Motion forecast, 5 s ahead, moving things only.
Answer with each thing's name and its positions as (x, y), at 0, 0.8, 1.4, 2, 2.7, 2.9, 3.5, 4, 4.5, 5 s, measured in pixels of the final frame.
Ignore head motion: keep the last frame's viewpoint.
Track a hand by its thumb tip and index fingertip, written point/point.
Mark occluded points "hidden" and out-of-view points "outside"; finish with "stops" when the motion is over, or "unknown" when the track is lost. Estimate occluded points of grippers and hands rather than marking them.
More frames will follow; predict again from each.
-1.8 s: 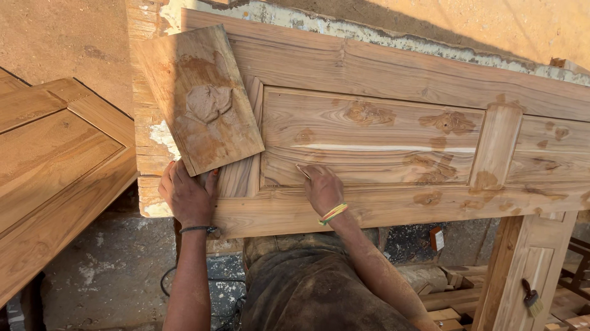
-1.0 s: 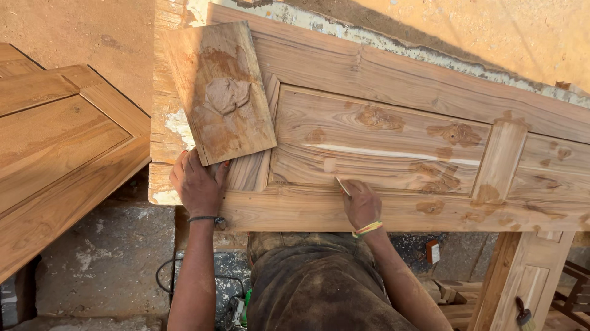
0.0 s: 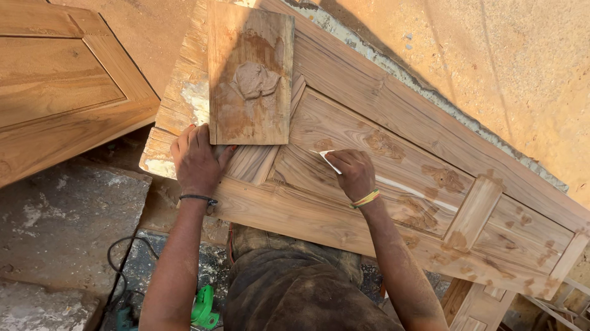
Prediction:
small wooden board with a lump of putty: (251, 75) (251, 75) (251, 75) (251, 75) (251, 75) (251, 75) (251, 75) (254, 75) (250, 76) (268, 86)
small flat putty scraper: (330, 161) (346, 157) (328, 108) (319, 107) (323, 113) (333, 109) (329, 113) (372, 184) (407, 180) (403, 95)
left hand: (235, 146)/(206, 124) (231, 146)/(201, 125) (230, 152)/(199, 131) (233, 152)/(199, 130) (231, 149)/(198, 126) (232, 150)/(201, 129) (231, 150)/(201, 128) (238, 146)/(206, 120) (230, 87)/(204, 72) (238, 85)/(233, 63)
right hand: (332, 167)/(324, 158) (346, 159)/(340, 150) (332, 111)/(328, 102) (319, 113)/(316, 99) (333, 118)/(319, 110) (340, 114)/(326, 108) (342, 118)/(326, 116) (372, 188)/(369, 180) (411, 185)/(409, 178) (403, 103)/(406, 93)

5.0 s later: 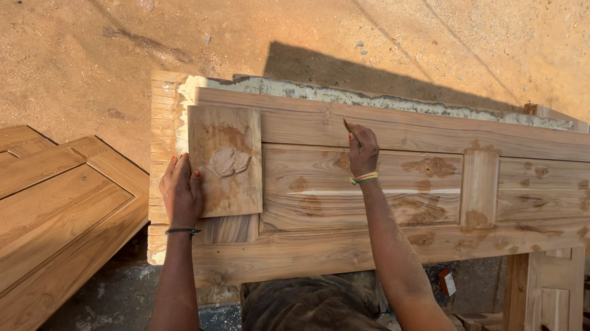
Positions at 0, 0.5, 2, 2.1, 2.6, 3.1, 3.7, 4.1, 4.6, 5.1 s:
small wooden board with a lump of putty: (226, 160) (217, 144) (221, 139) (222, 138) (228, 138) (226, 139) (227, 140) (229, 140) (231, 140) (240, 134)
small flat putty scraper: (348, 128) (328, 112) (317, 113) (313, 122) (334, 104) (327, 113) (319, 132) (341, 114) (327, 112) (329, 105)
left hand: (195, 173)/(185, 157) (194, 164)/(179, 148) (194, 169)/(199, 157) (196, 168)/(200, 157) (201, 168)/(201, 155) (203, 169)/(200, 156) (205, 167)/(200, 155) (208, 168)/(202, 156) (212, 169)/(203, 156) (214, 164)/(205, 152)
right hand: (351, 134)/(351, 125) (326, 117)/(324, 104) (317, 115)/(317, 111) (315, 125)/(315, 121) (337, 110)/(334, 101) (328, 115)/(326, 103) (325, 132)/(319, 124) (340, 113)/(345, 117) (331, 112)/(325, 107) (335, 107)/(326, 104)

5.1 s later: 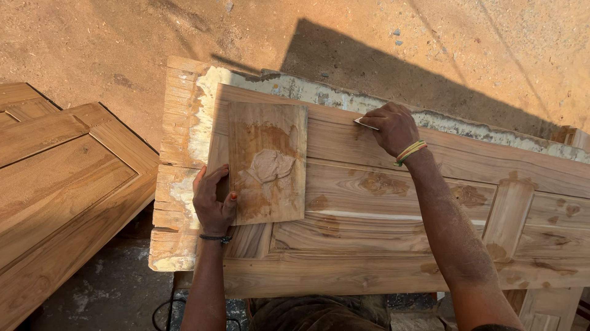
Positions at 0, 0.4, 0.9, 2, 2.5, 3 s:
small wooden board with a lump of putty: (267, 163) (269, 162) (271, 167) (287, 179) (374, 241) (382, 269)
small flat putty scraper: (365, 123) (372, 155) (362, 137) (435, 247) (484, 246) (478, 180)
left hand: (236, 192)/(225, 171) (238, 193)/(226, 170) (244, 197)/(228, 173) (265, 191)/(256, 169) (356, 253)/(346, 236) (367, 288)/(357, 275)
right hand: (371, 126)/(361, 122) (380, 160)/(369, 154) (370, 146)/(360, 141) (436, 251)/(439, 242) (486, 248)/(488, 240) (478, 187)/(482, 176)

